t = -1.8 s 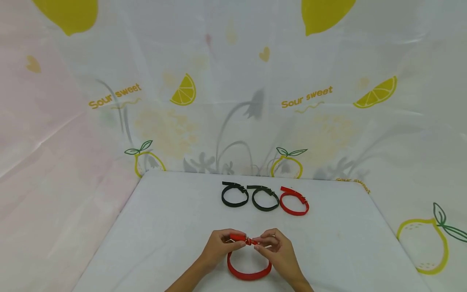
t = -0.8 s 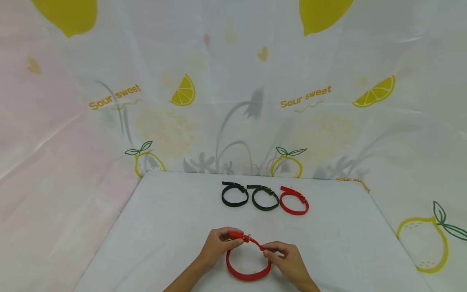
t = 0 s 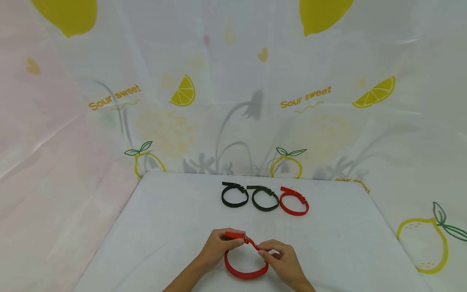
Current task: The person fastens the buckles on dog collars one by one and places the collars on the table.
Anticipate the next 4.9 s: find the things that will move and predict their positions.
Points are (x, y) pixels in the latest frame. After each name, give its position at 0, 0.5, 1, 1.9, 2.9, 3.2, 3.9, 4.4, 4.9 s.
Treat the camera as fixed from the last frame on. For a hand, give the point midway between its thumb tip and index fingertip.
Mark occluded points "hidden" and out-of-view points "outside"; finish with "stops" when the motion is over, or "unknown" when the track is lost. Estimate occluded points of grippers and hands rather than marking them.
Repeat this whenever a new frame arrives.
left hand: (240, 237) (246, 245) (243, 239) (244, 239) (242, 239) (242, 239) (240, 242) (236, 238) (234, 230)
right hand: (254, 250) (249, 248) (255, 248) (253, 246) (253, 245) (253, 245) (257, 245) (260, 243) (260, 242)

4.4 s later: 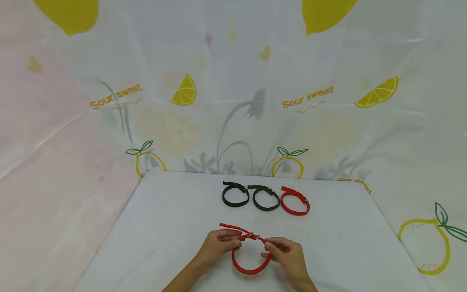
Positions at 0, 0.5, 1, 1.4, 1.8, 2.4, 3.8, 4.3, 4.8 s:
right hand: (261, 242) (260, 241) (256, 245) (253, 232) (248, 233) (256, 241) (253, 246) (256, 245) (257, 245)

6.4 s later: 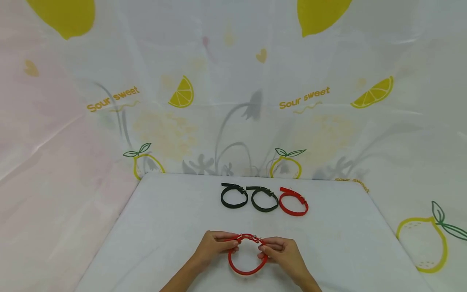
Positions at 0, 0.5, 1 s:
red dog collar: (247, 254) (247, 254) (239, 234)
left hand: (234, 240) (232, 243) (225, 227)
right hand: (257, 245) (257, 244) (250, 226)

